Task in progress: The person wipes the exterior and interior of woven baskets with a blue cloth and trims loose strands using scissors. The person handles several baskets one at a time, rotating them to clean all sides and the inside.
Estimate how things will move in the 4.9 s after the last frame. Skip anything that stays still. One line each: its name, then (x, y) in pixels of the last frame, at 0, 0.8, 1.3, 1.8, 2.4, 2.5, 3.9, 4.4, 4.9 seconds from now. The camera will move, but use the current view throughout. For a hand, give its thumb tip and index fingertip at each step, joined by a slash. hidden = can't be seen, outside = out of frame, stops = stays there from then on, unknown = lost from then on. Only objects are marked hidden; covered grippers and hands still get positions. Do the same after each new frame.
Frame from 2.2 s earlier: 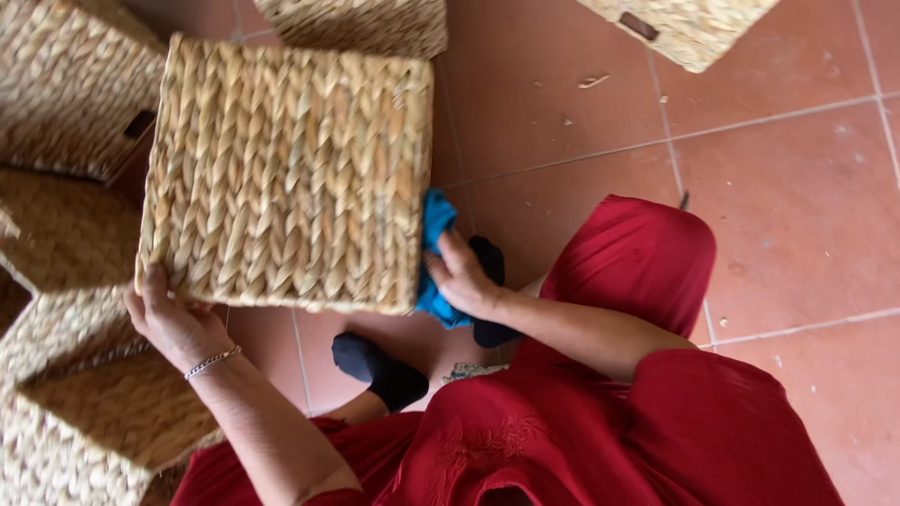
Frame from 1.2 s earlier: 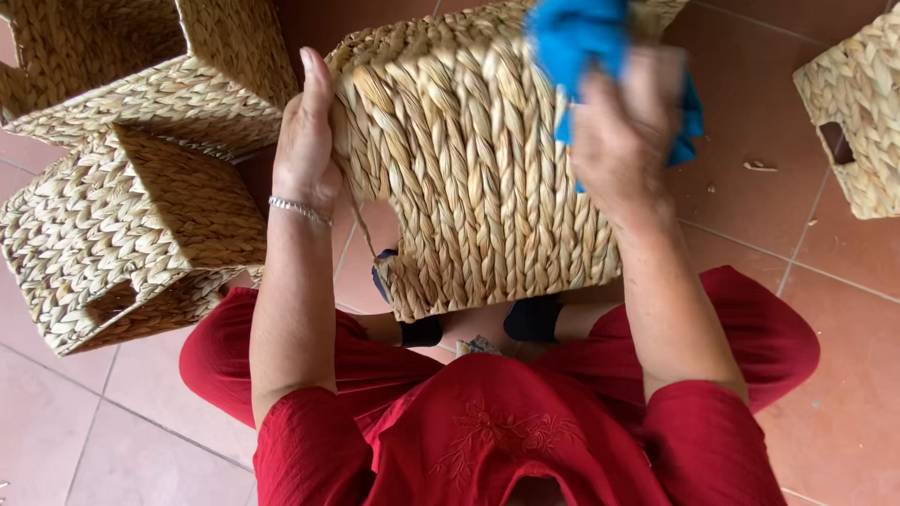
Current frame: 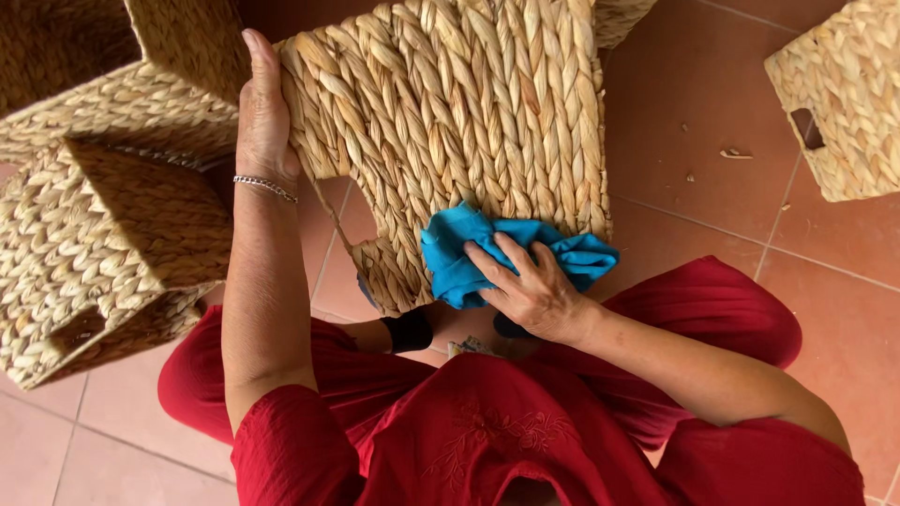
woven straw basket: (450, 141) (467, 125) (431, 107) (441, 103) (433, 102) (423, 103) (428, 104) (418, 100) (415, 106)
blue cloth: (499, 256) (509, 51) (469, 158) (480, 111) (611, 123) (590, 127) (477, 204) (411, 186) (582, 139)
left hand: (253, 38)/(311, 47) (342, 183)/(367, 195) (305, 135)/(333, 147) (370, 203)/(382, 234) (374, 216)/(393, 236) (392, 221)/(399, 206) (345, 163)/(358, 181) (296, 155)/(336, 130) (334, 152)/(360, 137)
right hand: (482, 292)/(489, 284) (419, 80)/(386, 64) (486, 187)/(480, 193) (485, 147)/(470, 141) (601, 151)/(588, 129) (592, 153)/(580, 128) (477, 236)/(470, 230) (403, 226)/(407, 212) (578, 150)/(592, 132)

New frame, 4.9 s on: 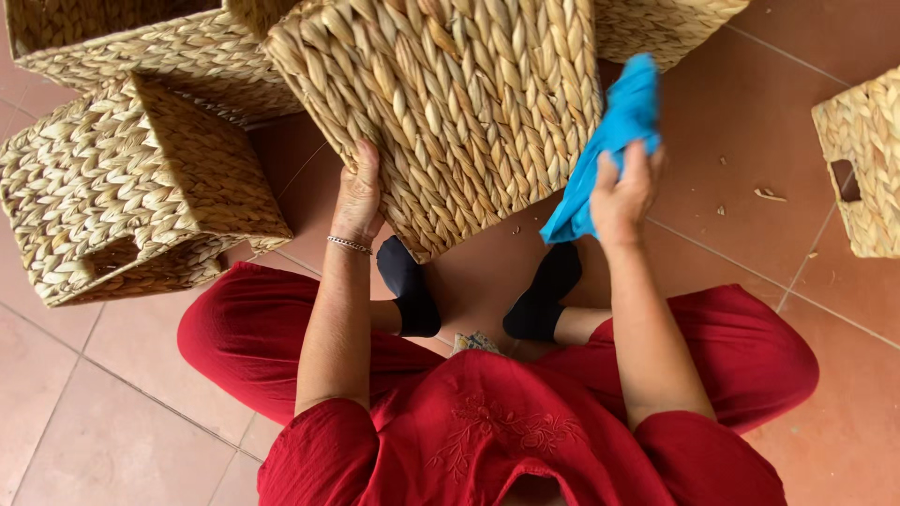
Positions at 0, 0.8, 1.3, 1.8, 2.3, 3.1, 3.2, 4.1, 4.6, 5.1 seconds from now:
woven straw basket: (447, 101) (481, 108) (491, 92) (476, 57) (496, 54) (480, 37) (510, 49) (482, 66) (473, 58) (469, 43)
blue cloth: (612, 148) (654, 187) (633, 31) (607, 178) (525, 236) (366, 21) (406, 59) (345, 210) (368, 228) (366, 228)
black-handled metal scissors: hidden hidden hidden hidden hidden (730, 356) (730, 365) (768, 364) (721, 119) (515, 109)
left hand: (363, 142)/(388, 129) (359, 122)/(367, 112) (374, 114)/(389, 97) (368, 62)/(348, 52) (536, 231)/(522, 164) (371, 36)/(356, 18) (416, 75)/(406, 65) (364, 139)/(353, 137) (399, 164)/(409, 163) (400, 163)/(409, 166)
right hand: (607, 158)/(623, 141) (626, 202)/(642, 181) (599, 1)/outside (597, 191)/(589, 170) (541, 218)/(522, 195) (694, 352)/(720, 356) (699, 358)/(721, 360) (726, 326)/(742, 334) (696, 184)/(738, 103) (533, 165)/(531, 85)

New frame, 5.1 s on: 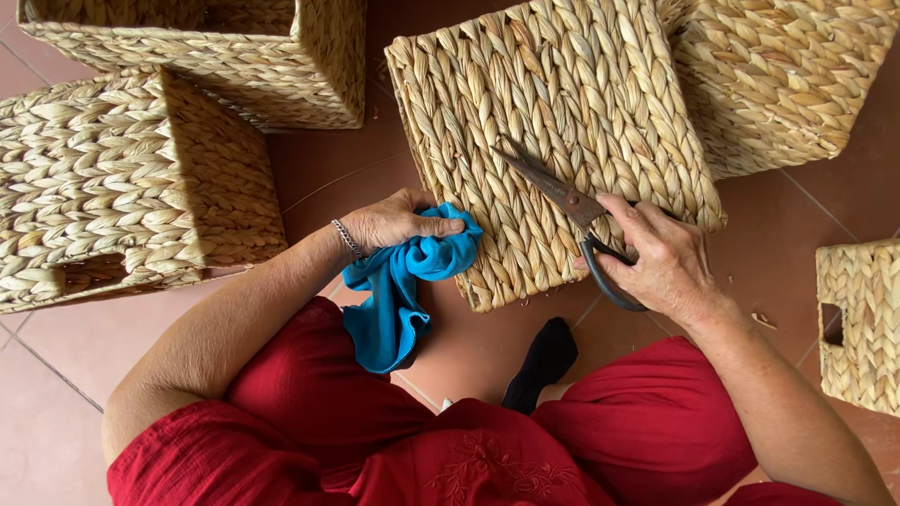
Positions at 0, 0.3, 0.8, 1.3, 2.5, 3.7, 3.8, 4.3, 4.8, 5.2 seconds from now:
blue cloth: (404, 274) (403, 276) (406, 275) (405, 275) (406, 279) (405, 281) (403, 281) (506, 179) (365, 97) (494, 214)
black-handled metal scissors: (579, 211) (582, 210) (576, 220) (596, 196) (665, 183) (697, 157) (695, 164) (716, 176) (714, 174) (698, 183)
left hand: (459, 226)/(456, 225) (459, 229)/(456, 226) (459, 226)/(457, 226) (460, 229)/(458, 228) (461, 232)/(454, 233) (460, 237)/(454, 235) (457, 239)/(447, 236) (493, 208)/(501, 140) (441, 64)/(470, 34) (502, 231)/(533, 216)
right hand: (581, 262)/(601, 197) (598, 256)/(601, 197) (582, 258)/(593, 204) (590, 244)/(622, 180) (659, 228)/(693, 172) (671, 202)/(711, 153) (669, 212)/(717, 162) (681, 206)/(723, 179) (680, 195)/(722, 172) (670, 199)/(710, 177)

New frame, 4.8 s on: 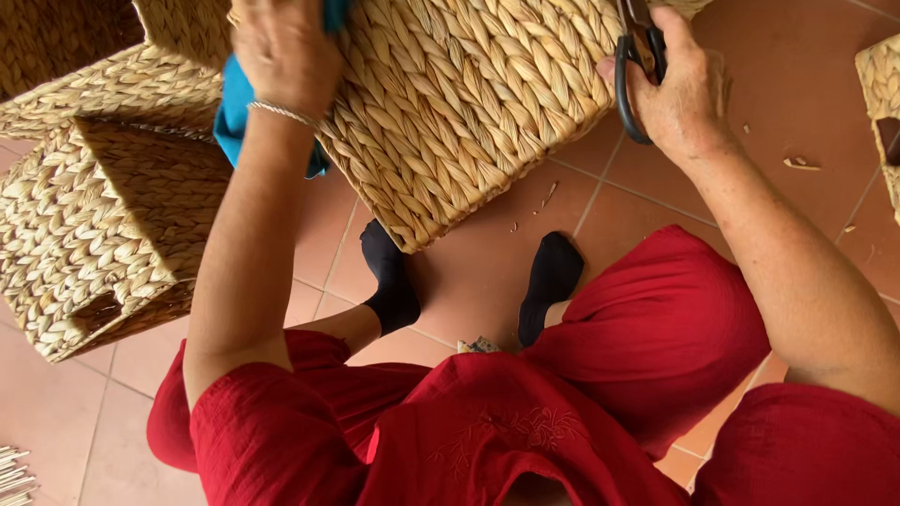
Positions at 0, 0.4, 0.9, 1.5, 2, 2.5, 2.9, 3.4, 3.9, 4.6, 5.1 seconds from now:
woven straw basket: (450, 91) (449, 87) (462, 102) (485, 125) (464, 104) (453, 101) (443, 102) (448, 106) (452, 104) (450, 102) (458, 103)
blue cloth: (246, 105) (404, 174) (423, 300) (389, 261) (373, 253) (366, 254) (378, 247) (380, 252) stops
black-handled metal scissors: (637, 28) (630, 45) (664, 57) outside (530, 117) (534, 140) (515, 153) (510, 147) (510, 160) (501, 159) (521, 157)
left hand: (305, 37)/outside (423, 187)/(443, 161) (430, 247)/(408, 216) (353, 166)/(361, 164) (331, 161)/(340, 150) (334, 177)/(332, 146) (357, 168)/(361, 165) (361, 175)/(366, 157) stops
right hand: (605, 70)/(649, 21) (603, 78)/(643, 32) (652, 45)/(660, 33) outside (547, 141)/(547, 89) (553, 169)/(543, 113) (536, 174)/(523, 124) (542, 173)/(514, 123) (529, 189)/(516, 135) (518, 193)/(509, 130) (528, 184)/(530, 127)

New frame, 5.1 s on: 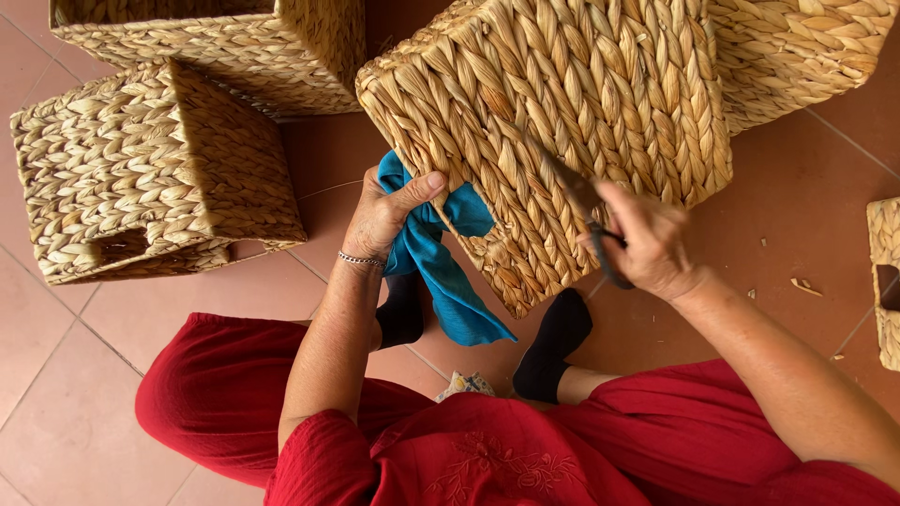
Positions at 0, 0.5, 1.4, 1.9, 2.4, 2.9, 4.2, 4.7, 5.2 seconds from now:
woven straw basket: (551, 134) (521, 141) (540, 81) (539, 106) (509, 115) (521, 128) (511, 175) (501, 174) (502, 165)
blue cloth: (433, 253) (428, 243) (531, 185) (396, 43) (499, 148) (518, 276) (356, 188) (354, 180) (329, 159)
black-handled metal scissors: (584, 198) (699, 124) (716, 106) (720, 112) (714, 107) (711, 110) (702, 137) (705, 133) (686, 116)
left hand: (437, 177)/(441, 163) (420, 170)/(417, 155) (550, 202)/(597, 186) outside (492, 179)/(522, 161) (528, 314)/(538, 302) (352, 116)/(337, 84) (342, 135)/(350, 117) (282, 97)/(291, 75)
right hand: (582, 224)/(602, 174) (677, 165)/(723, 123) (688, 146)/(743, 105) (675, 148)/(738, 106) (686, 147)/(741, 104) (686, 141)/(739, 94) (701, 141)/(706, 107) (708, 99)/(700, 89) (667, 109)/(686, 76)

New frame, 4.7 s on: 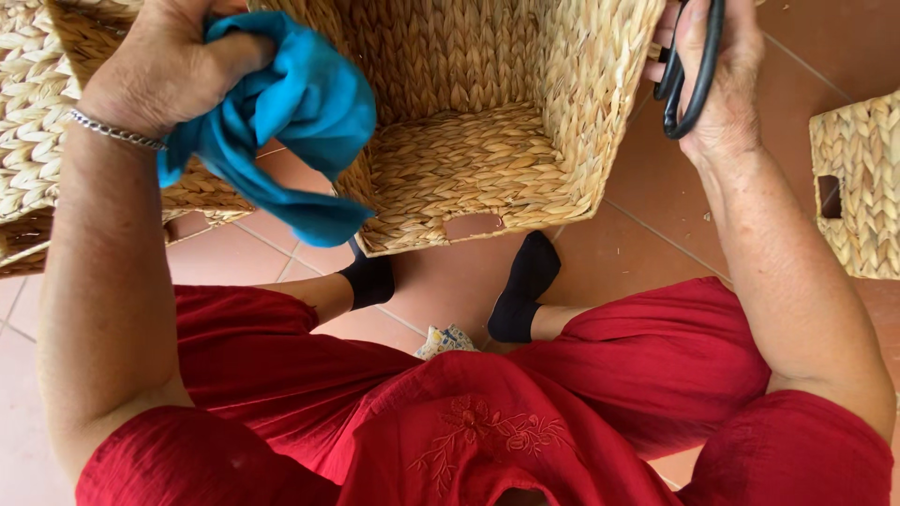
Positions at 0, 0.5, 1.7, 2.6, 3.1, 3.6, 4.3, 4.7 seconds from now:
woven straw basket: (464, 105) (465, 96) (444, 98) stops
blue cloth: (288, 119) (251, 91) (301, 190) (302, 195) stops
black-handled metal scissors: (689, 49) (666, 35) outside outside outside outside outside outside
left hand: (265, 61)/(274, 36) (174, 3)/outside (328, 120)/(290, 54) (329, 131)/(293, 57) (332, 131)/(290, 58) (329, 132)/(290, 51) (331, 136)/(299, 64) (330, 138)/(301, 70)
right hand: (696, 4)/outside (646, 26)/outside (620, 17)/outside (618, 25)/outside (606, 29)/outside (600, 35)/outside (617, 33)/(692, 24) (615, 50)/outside

